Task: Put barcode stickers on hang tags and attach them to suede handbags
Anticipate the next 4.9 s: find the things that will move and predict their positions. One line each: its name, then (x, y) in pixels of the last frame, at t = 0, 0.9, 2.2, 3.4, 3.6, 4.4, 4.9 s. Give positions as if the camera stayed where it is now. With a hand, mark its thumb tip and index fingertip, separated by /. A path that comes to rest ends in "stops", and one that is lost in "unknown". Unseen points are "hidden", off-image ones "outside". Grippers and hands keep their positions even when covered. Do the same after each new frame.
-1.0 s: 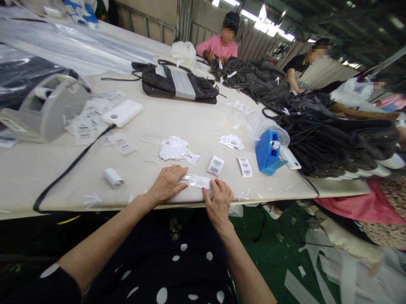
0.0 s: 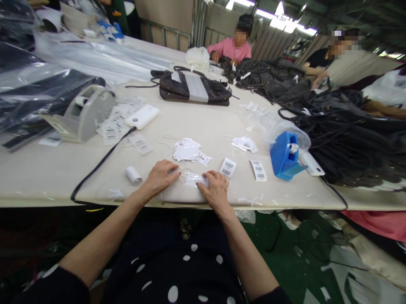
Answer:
white hang tag with string: (196, 180) (197, 188) (213, 179) (227, 169) (245, 143) hidden hidden
left hand: (178, 172)/(179, 169) (179, 173)/(178, 176) (177, 158)/(173, 159) (179, 167)/(176, 166) (181, 173)/(179, 170) (185, 153)/(183, 148) (182, 148)/(178, 149)
right hand: (200, 183)/(203, 176) (200, 192)/(202, 183) (218, 181)/(218, 182) (231, 172)/(234, 171) (246, 149)/(249, 150) (228, 180)/(226, 175) (229, 179)/(227, 175)

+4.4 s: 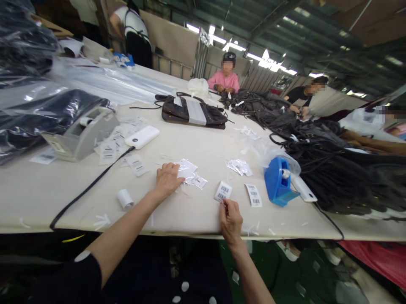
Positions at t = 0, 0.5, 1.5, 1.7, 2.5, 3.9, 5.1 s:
white hang tag with string: hidden (179, 170) (203, 217) (205, 216) (201, 214) (200, 213) (204, 215)
curled strip of barcode stickers: (223, 192) (223, 192) (223, 192) (223, 192) (223, 192) (223, 192) (210, 223)
left hand: (182, 176)/(180, 170) (180, 171)/(175, 172) (201, 221)/(196, 230) (200, 222)/(196, 230) (195, 209)/(187, 218) (181, 205)/(182, 202) (209, 229)/(208, 231)
right hand: (224, 206)/(223, 200) (226, 206)/(223, 200) (212, 210)/(212, 216) (207, 214)/(208, 220) (214, 210)/(213, 216) (217, 210)/(216, 212) (209, 232)/(208, 214)

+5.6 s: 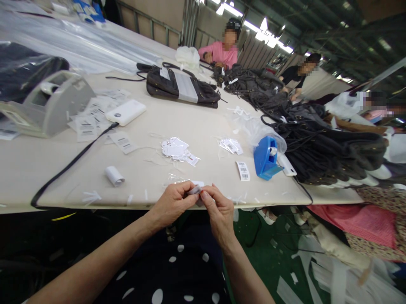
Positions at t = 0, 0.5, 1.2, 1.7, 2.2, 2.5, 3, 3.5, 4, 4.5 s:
curled strip of barcode stickers: (196, 191) (203, 193) (218, 161) stops
white barcode sticker: hidden hidden (222, 200) (207, 196) (199, 196) (196, 199) (196, 202) (197, 201) (195, 203) (204, 189)
left hand: (199, 196)/(195, 200) (201, 196)/(200, 200) (216, 176)/(214, 177) (208, 194)/(200, 198) (203, 195)/(195, 199) (198, 196)/(190, 201) (198, 199)/(190, 205) (195, 204)/(195, 205) (192, 206)/(193, 207) (196, 214)/(203, 194)
right hand: (204, 195)/(197, 194) (220, 185)/(212, 188) (226, 200)/(235, 194) (220, 203)/(220, 187) (221, 192)/(218, 195) (226, 197)/(223, 204) (222, 205)/(218, 213) (212, 204)/(206, 204) (210, 201)/(207, 200) (207, 196)/(207, 198)

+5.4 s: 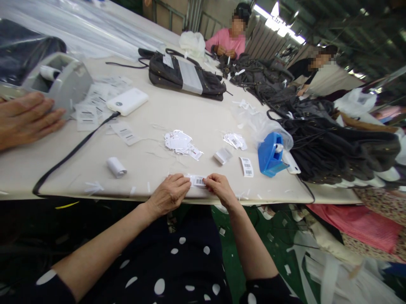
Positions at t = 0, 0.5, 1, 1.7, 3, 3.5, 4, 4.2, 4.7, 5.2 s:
white hang tag with string: (196, 181) (195, 180) (194, 180) (196, 180) (196, 182) (185, 183) (185, 187) (186, 188) (194, 190) (198, 193)
white barcode sticker: (199, 181) (197, 181) (197, 181) (197, 181) (197, 181) (187, 182) (187, 185) (187, 185) (195, 187) hidden
left hand: (187, 190)/(191, 187) (187, 189)/(192, 188) (187, 189)/(192, 187) (187, 190)/(195, 184) (183, 181)/(187, 172) (179, 176)/(179, 172) (177, 183)/(177, 181) (182, 185)/(182, 182) (191, 184)/(189, 181) (197, 187)/(194, 183)
right hand: (204, 180)/(206, 184) (201, 180)/(205, 185) (201, 180)/(204, 185) (202, 180)/(203, 185) (202, 190)/(206, 180) (192, 189)/(195, 179) (191, 191)/(193, 180) (191, 192)/(192, 181) (208, 188)/(202, 183) (202, 191)/(200, 188)

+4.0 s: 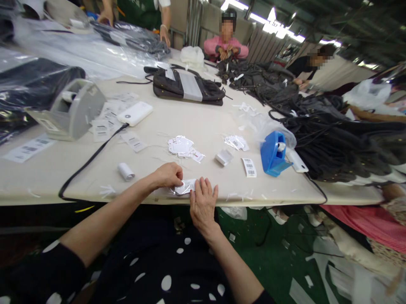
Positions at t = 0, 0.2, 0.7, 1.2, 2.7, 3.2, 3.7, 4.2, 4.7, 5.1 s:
white hang tag with string: (186, 187) (187, 188) (193, 187) (196, 190) (239, 140) hidden hidden hidden hidden hidden
white hang tag with string: hidden hidden hidden hidden hidden hidden (179, 146) (186, 155) (195, 177) (198, 177)
left hand: (180, 184)/(180, 183) (185, 186)/(184, 184) (192, 184)/(190, 182) (197, 187)/(195, 183) (178, 173)/(180, 168) (175, 155)/(177, 150) (176, 151)/(175, 145) (185, 162)/(180, 162) (191, 181)/(186, 186) (195, 183)/(192, 184)
right hand: (194, 192)/(196, 181) (194, 192)/(195, 182) (208, 188)/(203, 183) (202, 190)/(201, 188) (245, 136)/(248, 139) (214, 168)/(211, 163) (208, 173)/(205, 168) (205, 170)/(206, 164) (206, 173)/(205, 177) (199, 178)/(199, 182)

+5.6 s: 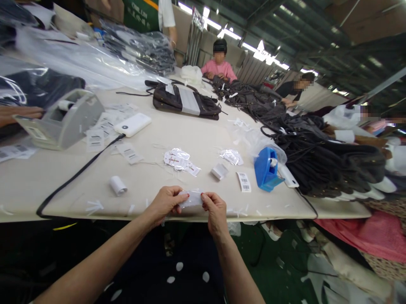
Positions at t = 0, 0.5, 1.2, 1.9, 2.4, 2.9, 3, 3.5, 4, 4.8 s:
curled strip of barcode stickers: (219, 171) (219, 171) (221, 170) (232, 175) (225, 179) (212, 185) (211, 184) (211, 185) (224, 183) (222, 183)
barcode sticker on backing paper: hidden hidden hidden hidden hidden (203, 179) (204, 176) (204, 173) (202, 188) (197, 198)
left hand: (190, 195)/(186, 200) (177, 195)/(176, 198) (175, 200)/(186, 204) (176, 199)/(187, 201) (186, 195)/(193, 193) (204, 188)/(197, 184) (202, 186)/(195, 182) (205, 181)/(197, 171) (200, 193)/(197, 178) (194, 202)/(200, 185)
right hand: (205, 195)/(203, 199) (207, 197)/(206, 202) (220, 176)/(220, 176) (237, 179)/(239, 181) (228, 184)/(232, 185) (220, 197)/(222, 197) (218, 198)/(220, 198) (218, 195)/(222, 197) (226, 196)/(223, 186) (202, 202)/(198, 203)

